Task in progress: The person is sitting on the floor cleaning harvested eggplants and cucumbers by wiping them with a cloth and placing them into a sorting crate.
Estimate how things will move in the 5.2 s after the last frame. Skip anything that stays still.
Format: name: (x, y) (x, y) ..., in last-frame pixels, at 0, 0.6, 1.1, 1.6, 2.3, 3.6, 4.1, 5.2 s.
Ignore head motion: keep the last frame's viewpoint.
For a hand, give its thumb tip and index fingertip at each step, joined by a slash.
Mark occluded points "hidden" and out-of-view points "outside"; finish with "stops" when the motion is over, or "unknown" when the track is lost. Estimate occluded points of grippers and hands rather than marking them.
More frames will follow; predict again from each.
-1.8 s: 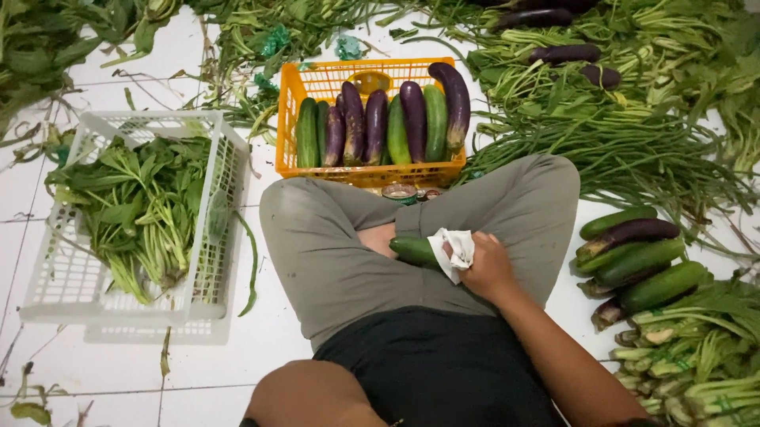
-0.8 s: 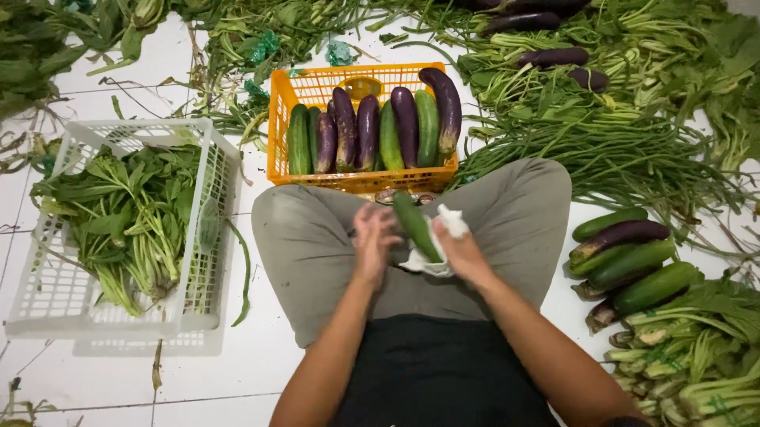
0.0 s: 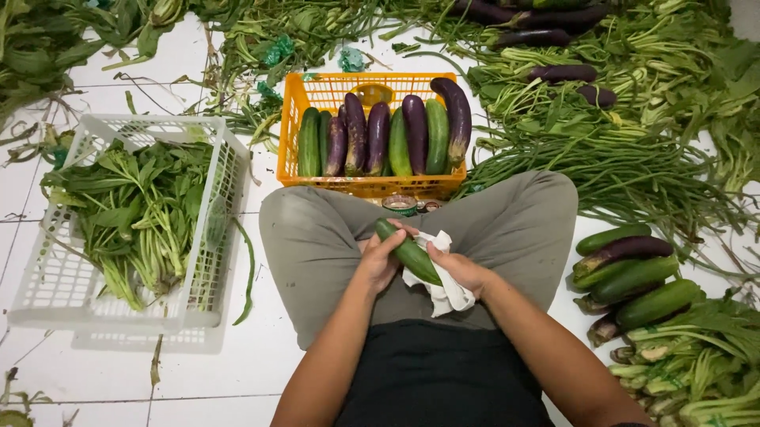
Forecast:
green cucumber: (410, 253) (404, 243) (407, 258) (404, 275) (381, 244) (449, 229) (739, 263) (674, 279)
white wiping cloth: (443, 279) (456, 238) (454, 244) (440, 248) (405, 263) (471, 239) (740, 281) (494, 269)
left hand: (403, 232)/(400, 225) (393, 222)/(414, 214) (388, 227)/(422, 228) (404, 240)/(428, 253) (361, 220)/(376, 227) (397, 230)/(401, 229) (396, 228)/(398, 229) (405, 235)/(401, 228)
right hand: (427, 244)/(421, 267) (469, 219)/(470, 213) (475, 216)/(453, 203) (425, 222)/(415, 251) (396, 278)/(397, 239) (445, 240)/(451, 249) (698, 269)/(737, 280) (494, 268)/(500, 247)

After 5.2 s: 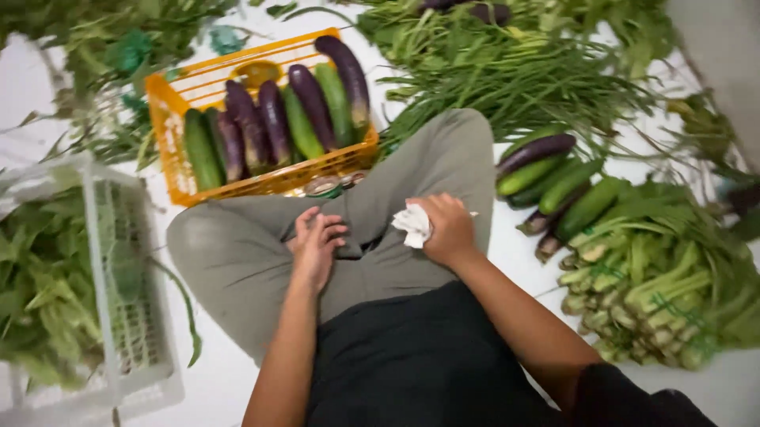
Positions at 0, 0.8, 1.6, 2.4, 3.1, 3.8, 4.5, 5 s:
white wiping cloth: (412, 224) (556, 185) (504, 167) (402, 202) (394, 201) (396, 204) (396, 204) (402, 199)
purple eggplant with tan scars: (247, 126) (247, 126) (247, 126) (247, 126) (245, 123) (250, 126) (220, 143) (307, 216)
left hand: (318, 216)/(315, 209) (321, 215)/(319, 211) (321, 217)/(321, 212) (279, 173)/(280, 172) (248, 163)/(234, 166) (260, 165)/(240, 169) (226, 147)/(204, 138) (245, 173)/(268, 164)
right hand: (412, 223)/(412, 200) (541, 195)/(567, 188) (509, 183)/(508, 158) (396, 212)/(407, 204) (388, 210)/(401, 204) (389, 211)/(400, 204) (392, 211)/(403, 205) (397, 209)/(404, 195)

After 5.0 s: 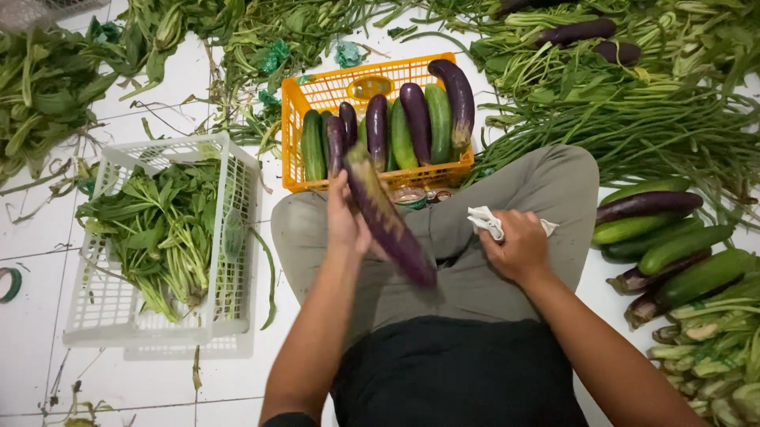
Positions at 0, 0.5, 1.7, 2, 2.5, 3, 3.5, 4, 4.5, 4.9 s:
white wiping cloth: (487, 222) (484, 222) (489, 219) (490, 219) (483, 196) (438, 304) (490, 191) (417, 303) (495, 177) (404, 286)
purple eggplant with tan scars: (389, 219) (405, 276) (405, 279) (404, 281) (414, 276) (418, 281) (412, 275) (416, 252) (424, 263) (415, 252)
left hand: (348, 171)/(368, 166) (391, 214)/(420, 216) (422, 242)/(425, 227) (421, 241)/(422, 230) (405, 222)/(421, 213) (412, 229)/(428, 227) (407, 224)/(433, 224) (409, 216)/(414, 215) (420, 227)/(424, 213) (404, 218)/(411, 218)
right hand: (479, 230)/(489, 218) (473, 230)/(495, 208) (483, 225)/(496, 210) (484, 224)/(495, 211) (483, 185)/(494, 178) (450, 326)/(447, 327) (507, 186)/(490, 175) (427, 326)/(408, 307) (484, 188)/(492, 180) (420, 313)/(394, 294)

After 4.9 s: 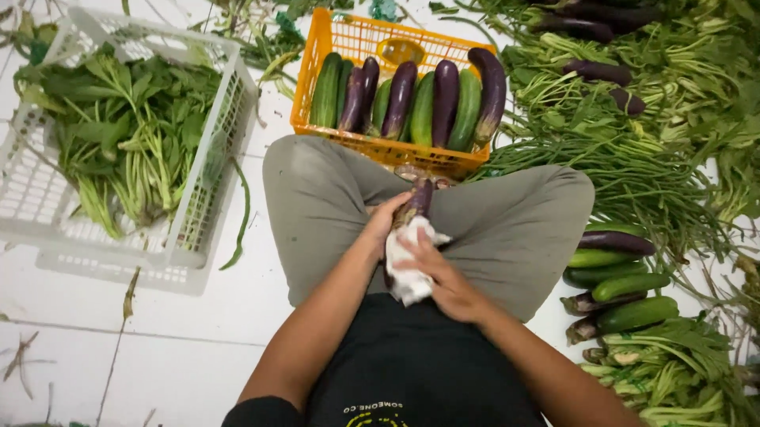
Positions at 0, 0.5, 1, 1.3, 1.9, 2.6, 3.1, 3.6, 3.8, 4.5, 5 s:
white wiping cloth: (412, 259) (516, 190) (406, 281) (461, 241) (420, 300) (428, 223) (500, 209) (433, 281) (477, 241) (458, 259) (423, 215)
purple eggplant with tan scars: (410, 230) (418, 236) (410, 227) (415, 235) (408, 234) (410, 238) (428, 237) (417, 230) (420, 234) (421, 226) (412, 232)
left hand: (411, 193)/(412, 195) (419, 204)/(428, 198) (416, 191)/(421, 204) (424, 203)/(423, 194) (405, 194)/(423, 202) (412, 196)/(419, 204) (431, 207)/(434, 202) (427, 194)/(431, 198) (420, 201)/(434, 205) (421, 197)/(427, 189) (416, 194)/(423, 206)
right hand: (426, 289)/(394, 264) (530, 195)/(513, 181) (415, 292)/(401, 268) (478, 240)/(455, 234) (433, 312)/(423, 295) (433, 247)/(423, 232) (497, 223)/(489, 217) (446, 303)/(442, 310) (489, 247)/(477, 248) (467, 260)/(459, 270) (425, 241)/(426, 210)

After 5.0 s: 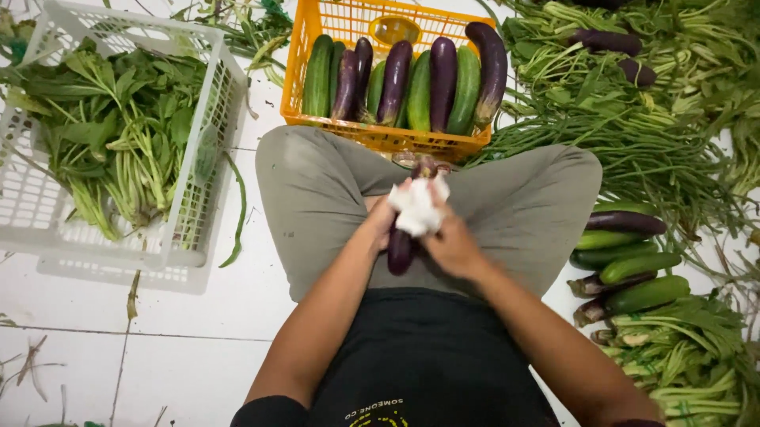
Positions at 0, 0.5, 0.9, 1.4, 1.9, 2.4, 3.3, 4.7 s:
white wiping cloth: (418, 205) (495, 184) (417, 222) (491, 165) (419, 277) (414, 211) (420, 250) (418, 216)
purple eggplant with tan scars: (408, 222) (425, 213) (407, 215) (420, 221) (409, 211) (409, 214) (418, 214) (414, 229)
left hand: (411, 183)/(419, 194) (427, 193)/(429, 182) (407, 179)/(421, 191) (427, 189)/(425, 186) (400, 182)/(415, 186) (405, 181)/(409, 173) (419, 189)/(418, 183) (410, 184)/(423, 186)
right hand: (421, 232)/(421, 199) (496, 188)/(484, 190) (421, 250)/(422, 213) (476, 172)/(473, 208) (433, 281)/(444, 300) (423, 229)/(414, 214) (431, 274)/(420, 264) (424, 235)/(417, 209)

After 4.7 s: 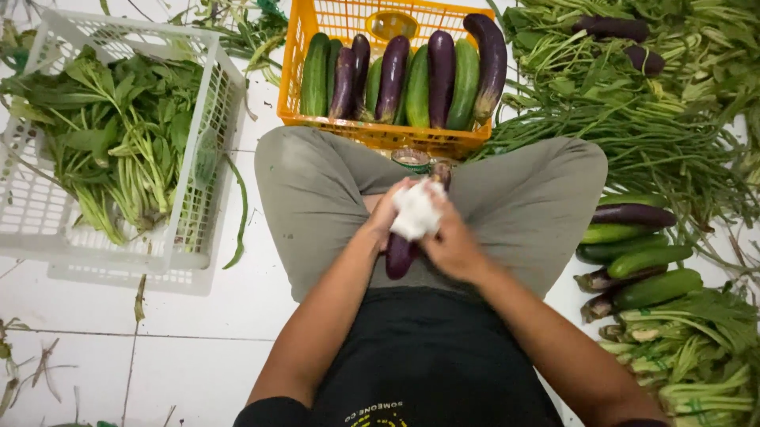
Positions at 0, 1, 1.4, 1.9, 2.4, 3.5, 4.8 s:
white wiping cloth: (417, 210) (401, 271) (463, 156) (439, 254) (429, 198) (446, 231) (416, 276)
right hand: (423, 229)/(416, 203) (416, 284)/(406, 262) (455, 182)/(449, 167) (449, 265)/(448, 274) (437, 222)/(427, 193) (454, 258)/(451, 254) (432, 285)/(433, 291)

